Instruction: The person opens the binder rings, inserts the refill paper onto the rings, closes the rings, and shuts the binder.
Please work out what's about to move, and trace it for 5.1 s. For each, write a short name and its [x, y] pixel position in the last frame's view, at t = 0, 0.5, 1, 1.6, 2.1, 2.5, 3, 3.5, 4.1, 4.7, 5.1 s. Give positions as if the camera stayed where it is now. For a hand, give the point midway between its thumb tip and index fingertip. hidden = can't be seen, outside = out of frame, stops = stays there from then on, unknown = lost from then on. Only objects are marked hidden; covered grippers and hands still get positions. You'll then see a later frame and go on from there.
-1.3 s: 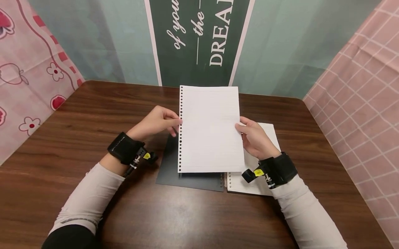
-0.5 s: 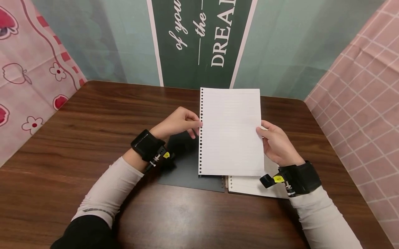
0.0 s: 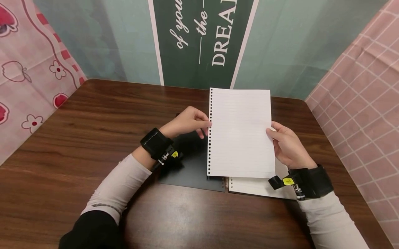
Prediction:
white punched refill paper: [241, 133] [249, 134] [254, 138] [261, 142] [262, 146] [261, 147] [260, 149] [259, 150] [258, 153] stops
left hand: [214, 128] [221, 130] [226, 134] [235, 136] [235, 138] [235, 141] [234, 143] [234, 143] [233, 143] [235, 145] [241, 158]
right hand: [269, 124] [276, 126] [282, 133] [291, 136] [290, 139] [289, 141] [289, 141] [288, 141] [286, 143] [285, 144] [290, 144]

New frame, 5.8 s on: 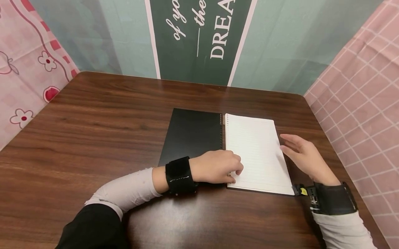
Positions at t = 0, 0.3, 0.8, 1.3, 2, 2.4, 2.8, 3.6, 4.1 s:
left hand: [237, 181] [235, 183] [232, 182] [233, 181] [244, 137] [236, 116] [236, 115] [235, 121] [235, 121]
right hand: [286, 142] [275, 153] stops

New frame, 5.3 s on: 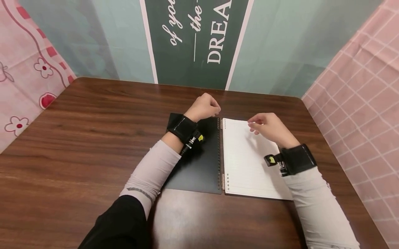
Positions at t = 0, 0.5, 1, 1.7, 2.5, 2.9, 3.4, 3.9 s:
left hand: [224, 109] [221, 115] [220, 118] [221, 118] [223, 119] [223, 119] [220, 117] [220, 128]
right hand: [254, 124] [233, 117] [231, 121] [231, 121] [229, 121] [229, 121] [231, 124] [231, 129]

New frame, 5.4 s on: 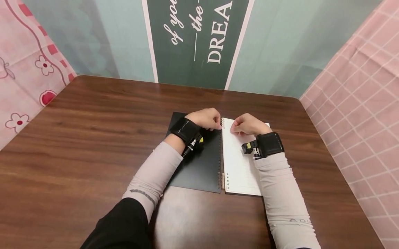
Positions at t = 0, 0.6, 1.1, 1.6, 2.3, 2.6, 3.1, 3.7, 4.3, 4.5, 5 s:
left hand: [223, 128] [217, 122] [210, 132] [209, 143] [214, 164] [215, 167] [218, 172] [220, 175] [223, 173] stops
right hand: [236, 132] [242, 134] [247, 141] [250, 151] [248, 162] [246, 166] [241, 173] [235, 176] stops

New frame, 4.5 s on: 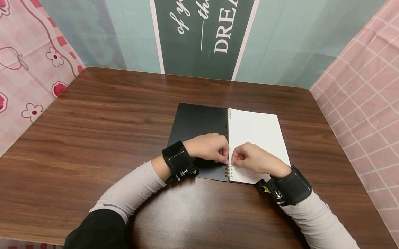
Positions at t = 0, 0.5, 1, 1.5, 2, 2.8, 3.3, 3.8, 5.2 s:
left hand: [229, 164] [230, 165] [229, 164] [226, 165] [228, 174] [228, 175] [229, 175] [209, 164] [178, 163]
right hand: [239, 166] [240, 165] [241, 165] [247, 171] [242, 181] [238, 181] [239, 181] [242, 175] [279, 129]

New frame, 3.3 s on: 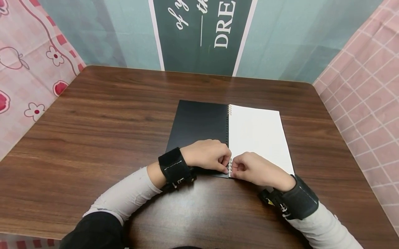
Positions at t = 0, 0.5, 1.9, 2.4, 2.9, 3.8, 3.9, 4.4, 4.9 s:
left hand: [229, 172] [209, 161] [178, 160] [178, 161] [175, 162] [174, 158] [176, 158] [189, 153] [203, 151]
right hand: [239, 178] [243, 172] [280, 126] [278, 129] [276, 130] stops

